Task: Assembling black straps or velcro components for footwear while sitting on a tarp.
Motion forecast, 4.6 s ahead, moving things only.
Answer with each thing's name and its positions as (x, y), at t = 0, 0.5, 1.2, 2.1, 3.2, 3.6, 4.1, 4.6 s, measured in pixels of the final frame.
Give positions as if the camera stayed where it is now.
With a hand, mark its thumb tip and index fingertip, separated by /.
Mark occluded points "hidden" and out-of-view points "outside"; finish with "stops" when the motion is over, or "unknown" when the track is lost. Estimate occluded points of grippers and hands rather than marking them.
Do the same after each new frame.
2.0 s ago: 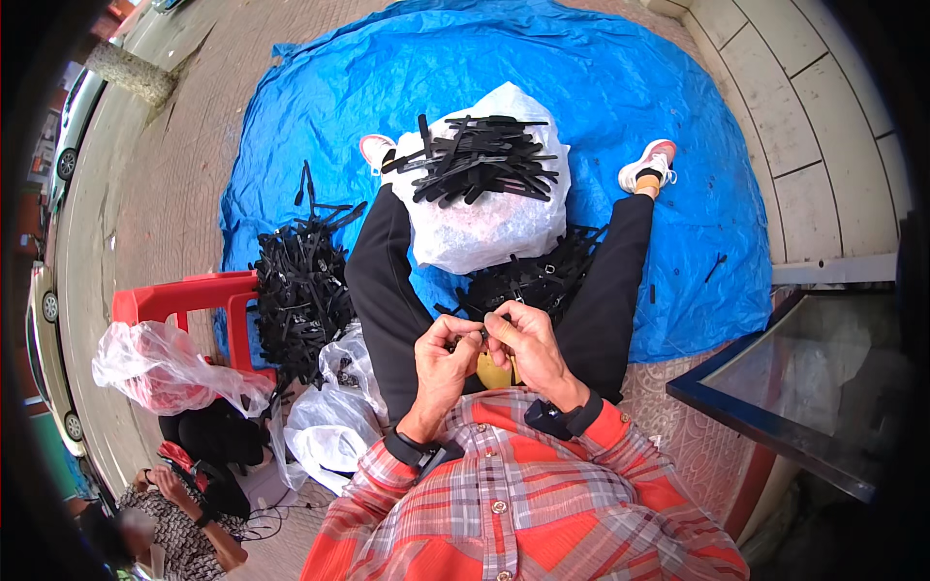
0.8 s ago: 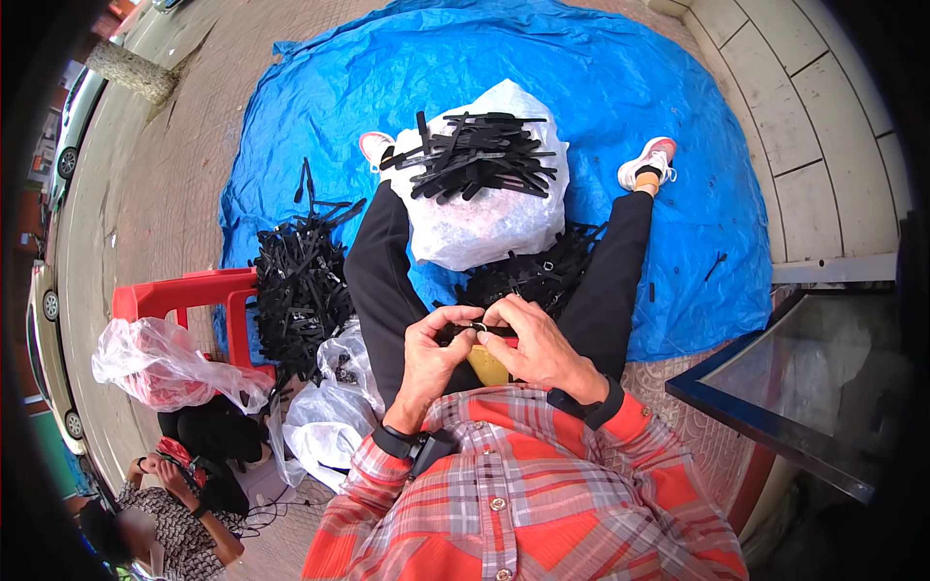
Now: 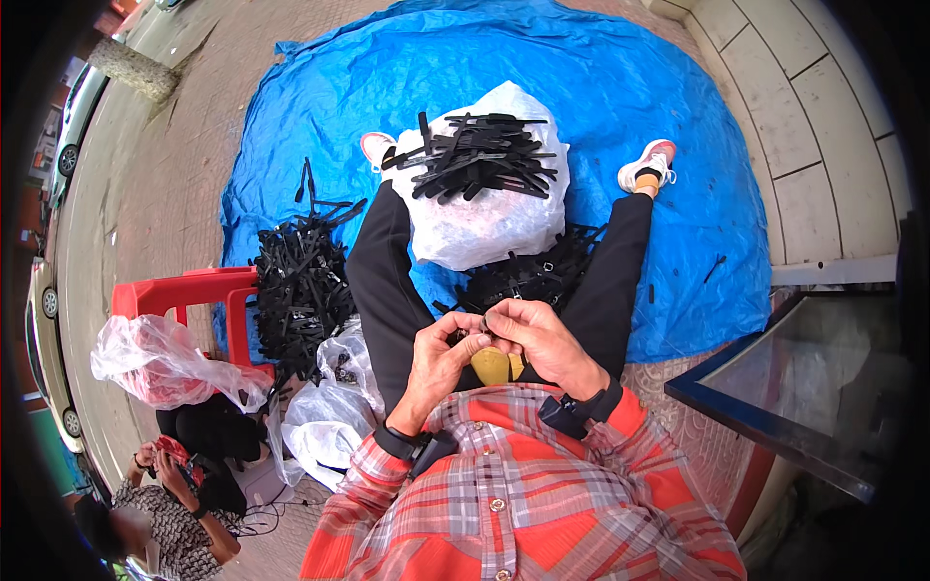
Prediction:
black velcro strap: hidden hidden hidden hidden (521, 324) (485, 317) (483, 341) (467, 334)
handful of small metal buckles: (453, 338) (460, 340) hidden (456, 363) (444, 331) (446, 328) (439, 332) (435, 341)
left hand: (487, 335)/(485, 328) (494, 340)/(492, 326) (492, 329)/(495, 343) (463, 336)/(477, 335) (451, 312)/(459, 297) (446, 316)/(452, 301) (461, 331)/(467, 314) (467, 343)/(467, 325)
right hand: (492, 320)/(482, 326) (500, 329)/(504, 316) (494, 322)/(504, 341) (479, 167)/(476, 159) (521, 325)/(521, 313) (502, 334)/(489, 304) (494, 344)/(486, 337) (486, 343)/(480, 343)

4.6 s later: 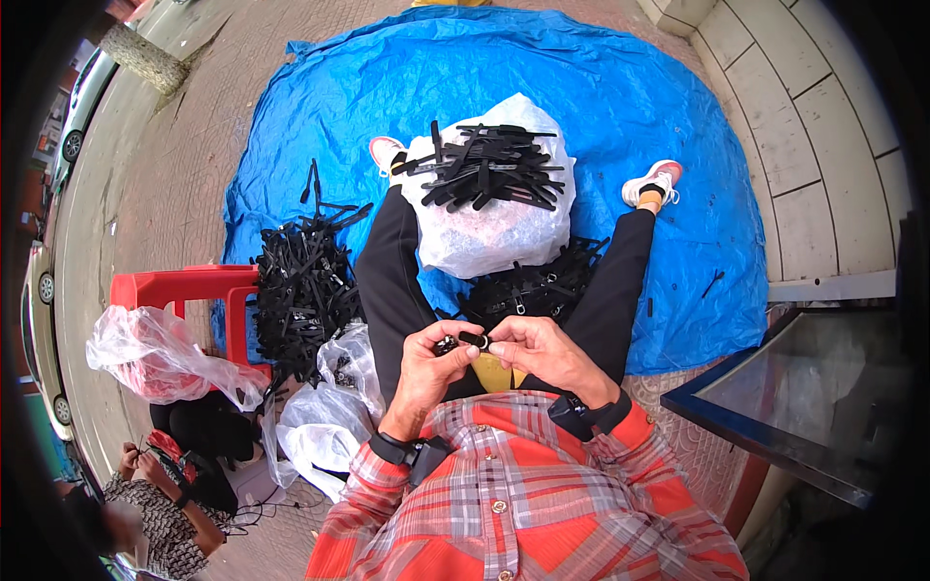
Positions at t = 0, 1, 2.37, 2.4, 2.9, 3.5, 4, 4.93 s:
black velcro strap: (477, 340) (690, 274) (488, 297) (491, 296) (502, 323) (490, 344) (476, 343) (485, 324)
handful of small metal buckles: (445, 346) (478, 351) (459, 335) (460, 336) (460, 340) (448, 342) (446, 348) (457, 351)
left hand: (477, 349)/(476, 331) (480, 329)/(491, 332) (465, 326)/(470, 318) (463, 324)/(468, 317) (465, 318)/(475, 311) (467, 338)/(474, 326) (474, 351)/(476, 333) (484, 337)/(473, 328)
right hand: (495, 349)/(489, 349) (667, 267)/(660, 273) (495, 322)/(490, 293) (500, 318)/(494, 284) (511, 337)/(503, 318) (504, 351)/(496, 355) (503, 352)/(501, 358) (489, 317)/(491, 317)

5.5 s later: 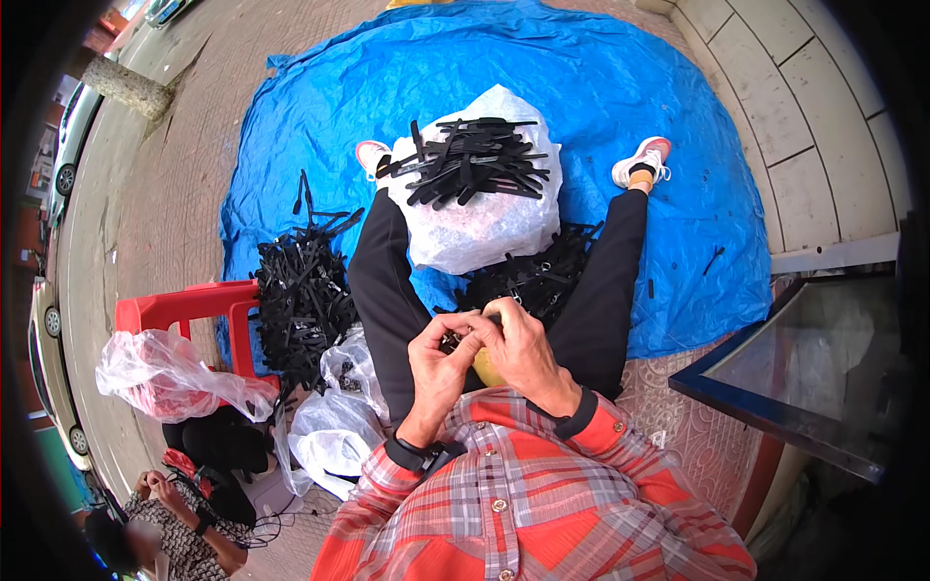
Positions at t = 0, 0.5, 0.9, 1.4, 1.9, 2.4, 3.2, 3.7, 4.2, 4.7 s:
left hand: (481, 330)/(478, 317) (473, 328)/(480, 316) (472, 327)/(477, 321) (474, 323)/(476, 304) (472, 331)/(477, 316) (477, 341)/(474, 326) (490, 343)/(485, 328) (458, 307)/(485, 339) (490, 324)/(483, 337) (468, 321)/(480, 339)
right hand: (478, 316)/(487, 311) (484, 308)/(489, 324) (482, 312)/(488, 325) (484, 345)/(480, 318) (490, 341)/(490, 323) (482, 322)/(470, 323) (495, 326)/(499, 313) (496, 323)/(497, 337) (500, 329)/(504, 330) (506, 202)/(504, 189)

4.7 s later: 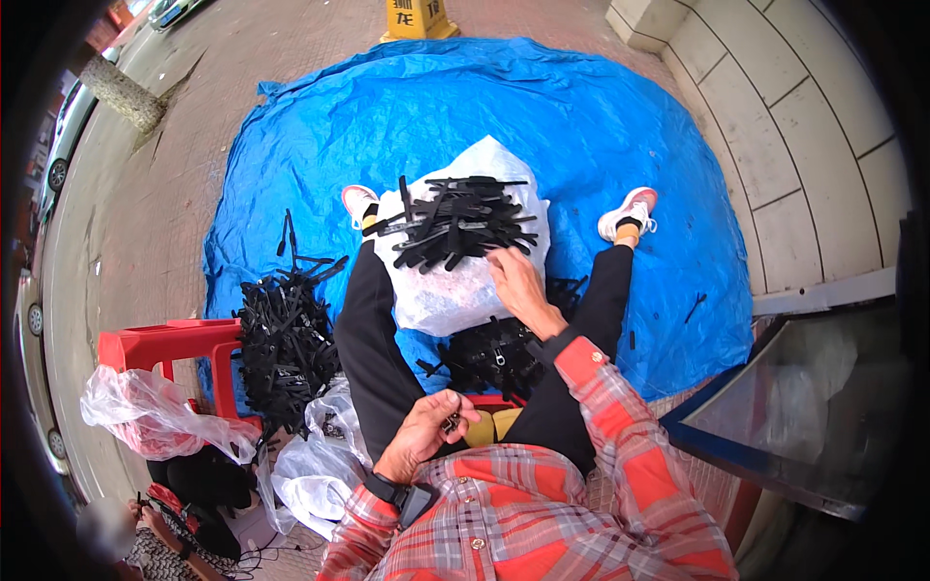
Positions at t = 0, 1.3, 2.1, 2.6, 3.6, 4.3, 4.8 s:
black velcro strap: hidden (488, 389) (480, 402) (474, 409) (456, 416) (462, 391) (469, 387)
handful of small metal buckles: (450, 423) (433, 411) (430, 405) (430, 410) (431, 422) (434, 410) (434, 411)
left hand: (455, 393)/(466, 409) (437, 389)/(448, 385) (454, 405)/(455, 389) (456, 413)/(459, 397) (466, 428)/(465, 410) (465, 403)/(459, 391) (462, 398)/(457, 388)
right hand: (493, 270)/(491, 257) (491, 406)/(486, 372) (489, 411)/(491, 406) (484, 417)/(486, 414) (476, 422)/(481, 432) (460, 395)/(471, 393) (468, 377)/(468, 390)

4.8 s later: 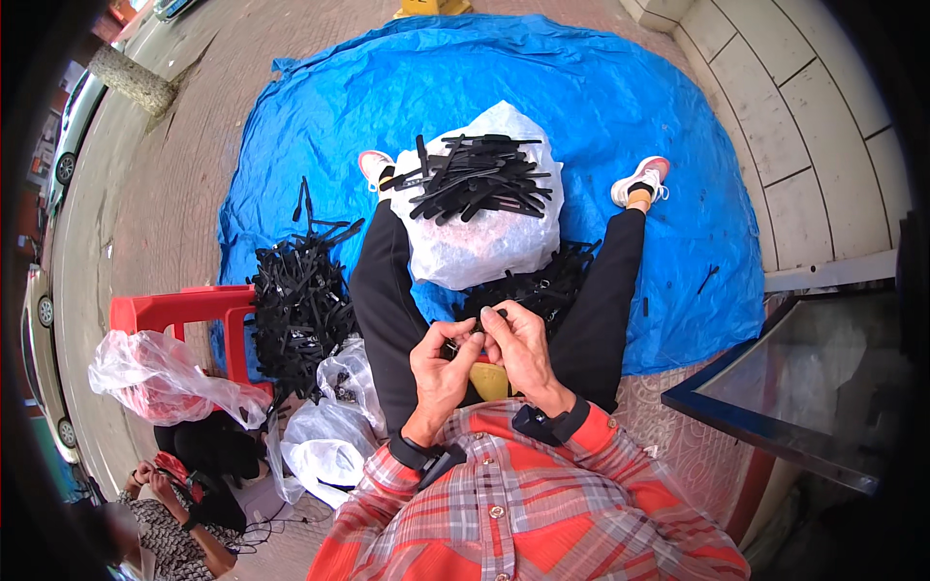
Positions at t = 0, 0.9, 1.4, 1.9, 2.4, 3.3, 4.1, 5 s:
black velcro strap: (485, 324) (486, 331) (463, 332) (494, 345) (479, 337) (484, 361) (577, 302) hidden
handful of small metal buckles: (449, 349) (447, 350) (448, 349) (449, 349) (445, 351) hidden (472, 368) (439, 330)
left hand: (477, 336)/(473, 325) (476, 337)/(475, 328) (466, 329)/(473, 316) (476, 342)/(481, 333) (483, 348)/(477, 334) (492, 372)/(492, 351) (481, 345)/(488, 338) (441, 326)/(446, 311)
right hand: (484, 312)/(484, 327) (483, 323)/(487, 337) (483, 353)/(481, 327) (491, 349)/(495, 339) (491, 333)/(476, 329) (494, 351)/(494, 347) (574, 270)/(569, 278) (476, 219)/(470, 213)

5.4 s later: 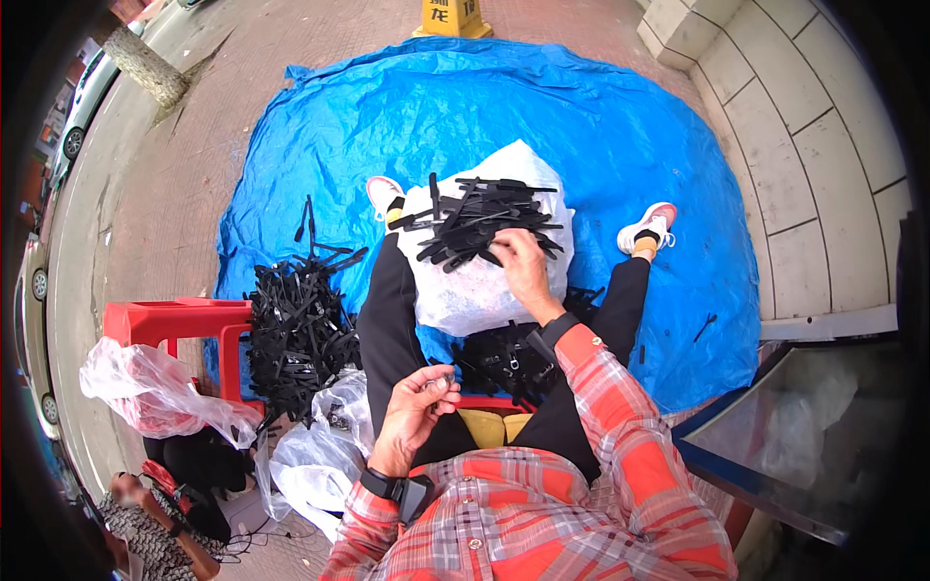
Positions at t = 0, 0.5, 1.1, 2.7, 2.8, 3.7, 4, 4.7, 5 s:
black velcro strap: (491, 256) (521, 320) (495, 411) (483, 411) (483, 411) (463, 414) (467, 401) (480, 389) (477, 393)
handful of small metal buckles: (437, 386) (440, 377) (449, 391) (449, 406) (449, 406) (439, 423) (440, 411) stops
left hand: (443, 380)/(449, 370) (446, 370)/(449, 358) (462, 395)/(465, 377) (442, 400)/(455, 385) (443, 400)/(456, 385) (476, 420)/(471, 404) (468, 403)/(464, 389) (475, 398)/(468, 391) (468, 395)/(470, 383)
right hand: (497, 248)/(498, 243) (516, 303)/(519, 267) (497, 405)/(493, 388) (482, 412)/(482, 392) (482, 412)/(482, 391) (483, 417)/(484, 423) (465, 409)/(478, 398) (485, 378)/(482, 390) (482, 382)/(481, 394)

